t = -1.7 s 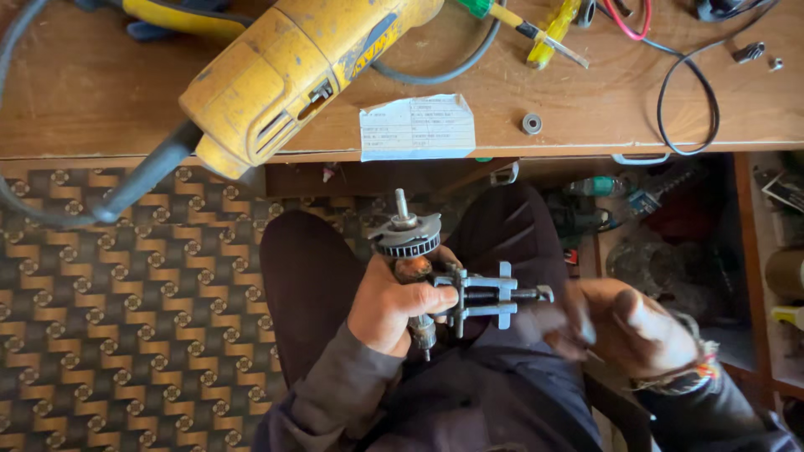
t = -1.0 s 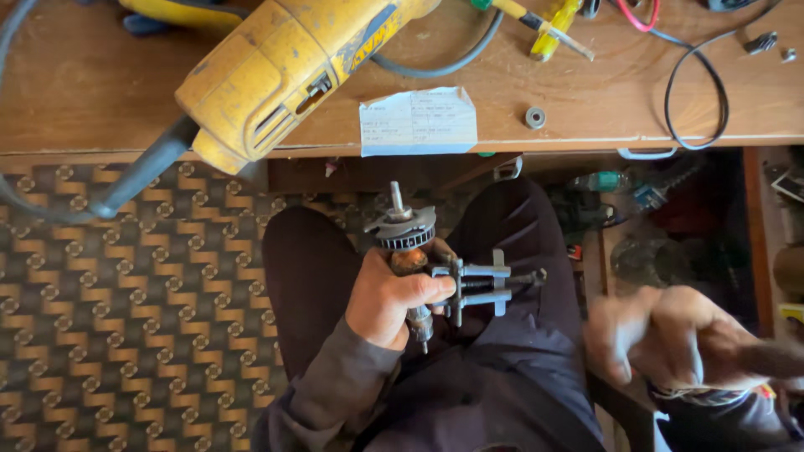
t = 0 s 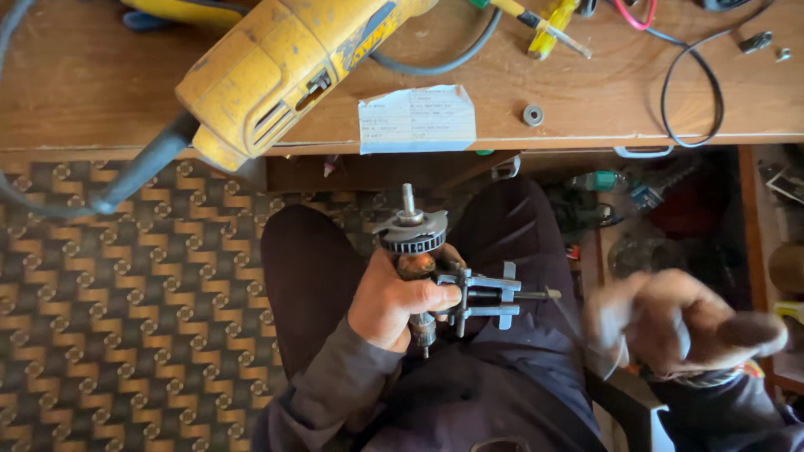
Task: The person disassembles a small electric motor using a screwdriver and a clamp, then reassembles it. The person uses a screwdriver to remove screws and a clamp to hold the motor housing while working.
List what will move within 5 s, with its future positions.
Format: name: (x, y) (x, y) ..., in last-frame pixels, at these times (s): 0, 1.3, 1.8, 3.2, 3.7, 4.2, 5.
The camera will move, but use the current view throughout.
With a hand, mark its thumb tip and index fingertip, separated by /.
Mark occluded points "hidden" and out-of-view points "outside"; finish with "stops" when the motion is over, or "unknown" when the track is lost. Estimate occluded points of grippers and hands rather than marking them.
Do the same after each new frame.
metal two-jaw bearing puller clamp: (487, 298) (485, 306) (485, 303) (490, 307) (489, 303) (487, 307) (497, 310)
left hand: (444, 295)/(452, 269) (450, 302)/(455, 277) (449, 302)/(454, 273) (450, 301)/(457, 274) (447, 304)/(454, 273) (450, 302)/(457, 276) (457, 307)/(466, 278)
right hand: (777, 327)/(672, 363) (669, 356)/(600, 362) (635, 358)/(587, 335) (684, 314)/(614, 319) (773, 343)/(680, 368) (654, 308)/(605, 330) (529, 342)/(508, 287)

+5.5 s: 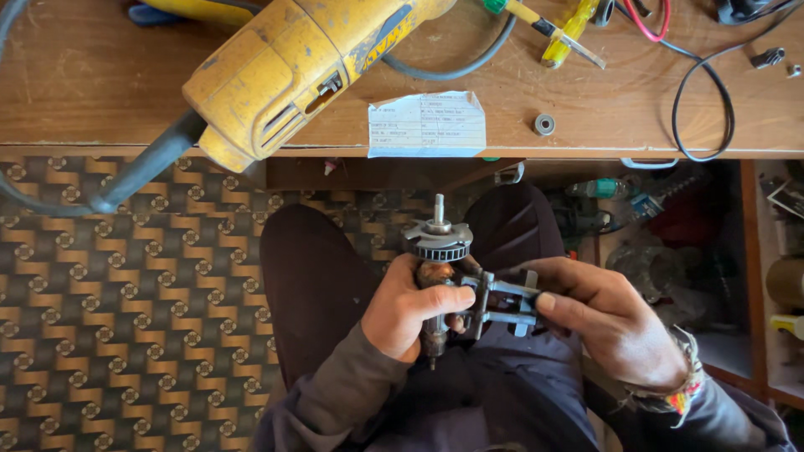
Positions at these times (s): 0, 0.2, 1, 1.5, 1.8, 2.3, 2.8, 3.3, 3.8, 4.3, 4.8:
motor armature with fan: (436, 274) (434, 272) (441, 281) (435, 275) (445, 281) (458, 297) (461, 297) (467, 296) (466, 290) (448, 270) (453, 279)
metal two-jaw bearing puller clamp: (506, 304) (502, 304) (512, 318) (511, 309) (525, 313) (585, 306) (550, 297) (551, 291) (545, 293) (523, 263) (511, 282)
left hand: (462, 295)/(472, 274) (459, 297)/(474, 268) (465, 313)/(487, 274) (464, 293)/(483, 262) (474, 297)/(489, 266) (495, 332)/(490, 275) (487, 324)/(475, 279) (509, 343)/(461, 294) (503, 309)/(478, 274) (484, 289)/(474, 244) (481, 295)/(488, 258)
right hand: (541, 300)/(518, 275) (541, 303)/(518, 268) (543, 317)/(521, 271) (547, 310)/(530, 263) (559, 322)/(543, 270) (622, 310)/(609, 255) (577, 303)/(575, 260) (573, 295)/(576, 261) (569, 294)/(567, 254) (559, 276)/(546, 263) (533, 313)/(535, 288)

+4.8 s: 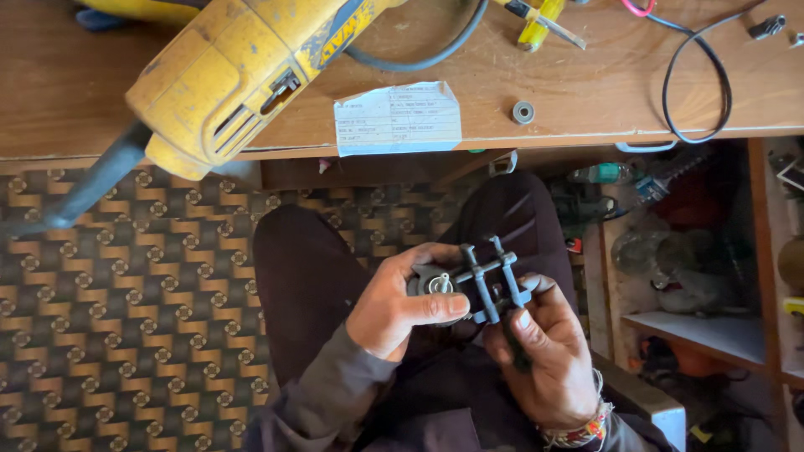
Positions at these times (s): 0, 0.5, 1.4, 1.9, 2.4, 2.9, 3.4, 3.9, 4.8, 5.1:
motor armature with fan: (433, 286) (445, 306) (446, 310) (442, 311) (441, 311) (442, 309) (438, 311) (447, 329) stops
metal two-jaw bearing puller clamp: (495, 284) (499, 322) (497, 328) (495, 329) (495, 329) (506, 321) (501, 336) (505, 353) (508, 348) (512, 352)
left hand: (462, 301)/(470, 261) (477, 330)/(482, 303) (475, 337)/(482, 308) (476, 342)/(483, 310) (477, 345)/(482, 308) (473, 339)/(485, 301) (468, 344)/(478, 309) (477, 363)/(486, 338) (476, 365)/(490, 333) (480, 369)/(497, 333)
right hand: (519, 315)/(521, 287) (529, 322)/(526, 315) (529, 323)/(524, 314) (533, 332)/(523, 322) (516, 351)/(513, 292) (515, 329)/(507, 276) (529, 306)/(500, 298) (518, 310)/(509, 335) (526, 327)/(515, 322) (526, 318)/(508, 327)

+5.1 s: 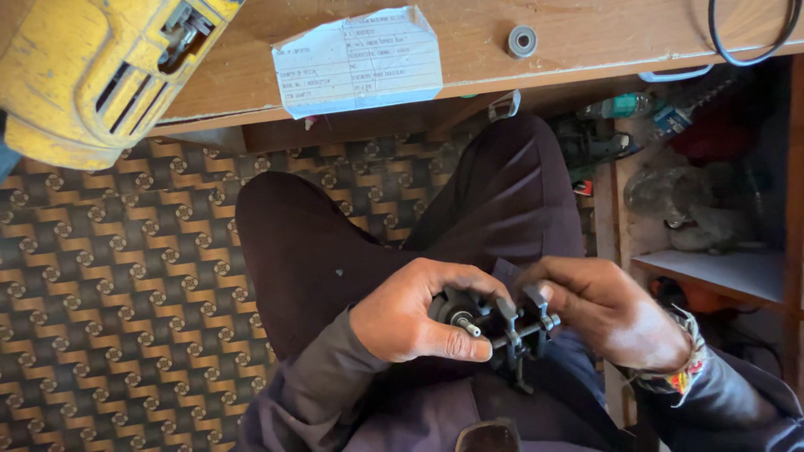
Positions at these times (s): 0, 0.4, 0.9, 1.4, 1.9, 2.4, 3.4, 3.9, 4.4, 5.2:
motor armature with fan: (455, 314) (452, 308) (453, 309) (455, 312) (454, 311) (458, 308) (448, 288) (444, 292) (457, 289) (454, 292)
metal two-jaw bearing puller clamp: (524, 331) (521, 325) (519, 322) (522, 326) (518, 325) (515, 326) (505, 282) (537, 299) (524, 303) (516, 294)
left hand: (487, 355)/(506, 313) (487, 349)/(503, 306) (486, 347)/(504, 305) (487, 354)/(506, 309) (486, 353)/(505, 308) (486, 353)/(498, 310) (473, 314)/(472, 273) (469, 315)/(464, 278) (468, 301)/(472, 283) (465, 318)/(457, 253)
right hand: (540, 292)/(521, 301) (537, 298)/(521, 293) (549, 280)/(519, 287) (542, 293)/(519, 292) (542, 299)/(524, 280) (533, 300)/(514, 285) (524, 324)/(524, 251) (573, 307)/(563, 256) (557, 309)/(551, 271) (543, 298)/(552, 266)

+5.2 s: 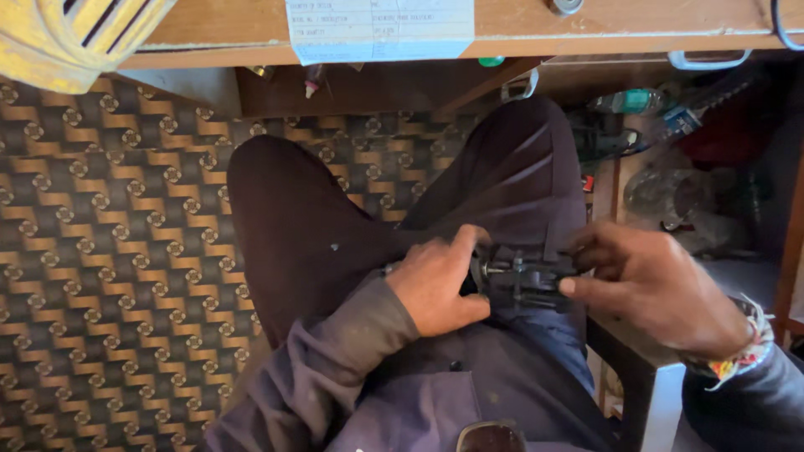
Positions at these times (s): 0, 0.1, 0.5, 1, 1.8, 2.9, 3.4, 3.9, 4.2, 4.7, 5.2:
motor armature with fan: (472, 274) (470, 274) (467, 280) (465, 269) (465, 274) (461, 269) (458, 275) (440, 262) (439, 260) (429, 252) (443, 264)
metal two-jaw bearing puller clamp: (535, 281) (528, 280) (519, 279) (505, 276) (510, 277) (514, 276) (508, 273) (490, 254) (487, 256) (476, 243) (488, 241)
left hand: (482, 300)/(479, 235) (482, 302)/(479, 235) (474, 311)/(475, 248) (466, 289)/(473, 242) (467, 287)/(472, 242) (465, 289)/(471, 240) (470, 303)/(469, 240) (466, 292)/(462, 235) (462, 297)/(463, 237) (434, 257)/(454, 230) (448, 257)/(463, 238)
right hand: (564, 286)/(574, 256) (554, 283)/(561, 256) (541, 277)/(541, 237) (518, 285)/(509, 258) (527, 274)/(516, 250) (541, 279)/(549, 245) (537, 272)/(535, 247) (549, 236)/(526, 219) (532, 258)/(513, 221) (527, 253)/(489, 223) (531, 240)/(510, 213)

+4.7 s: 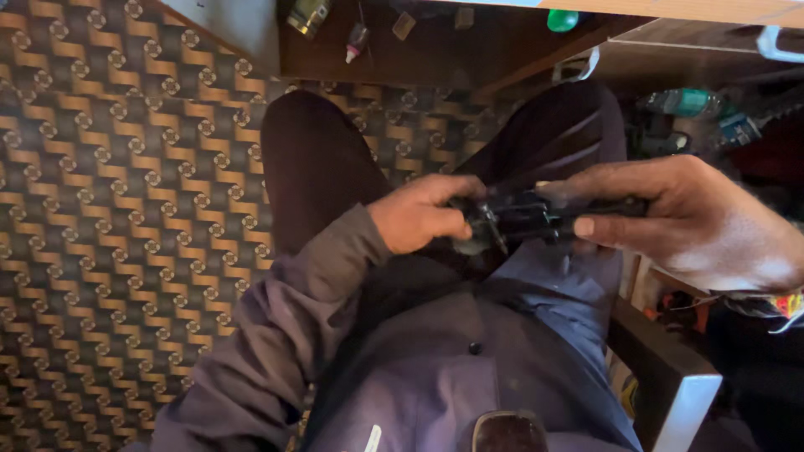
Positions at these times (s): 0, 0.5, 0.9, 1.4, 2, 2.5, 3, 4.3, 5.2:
motor armature with fan: (465, 226) (477, 240) (472, 222) (468, 221) (481, 238) (482, 218) (469, 211) (484, 209) (465, 213)
metal two-jaw bearing puller clamp: (518, 218) (529, 219) (524, 209) (526, 208) (532, 218) (538, 197) (517, 180) (511, 164) (499, 172)
left hand: (469, 230)/(492, 206) (484, 232)/(500, 216) (482, 226)/(494, 197) (496, 229)/(497, 216) (496, 209)/(504, 186) (485, 192)/(485, 186) (472, 186)/(474, 175) (484, 189)/(475, 174) (464, 167)/(454, 152)
right hand: (571, 233)/(534, 199) (576, 220)/(555, 193) (574, 219)/(552, 176) (582, 211)/(583, 171) (575, 217)/(579, 180) (674, 241)/(602, 132) (549, 212)/(561, 166) (517, 180)/(519, 121) (514, 187)/(516, 130)

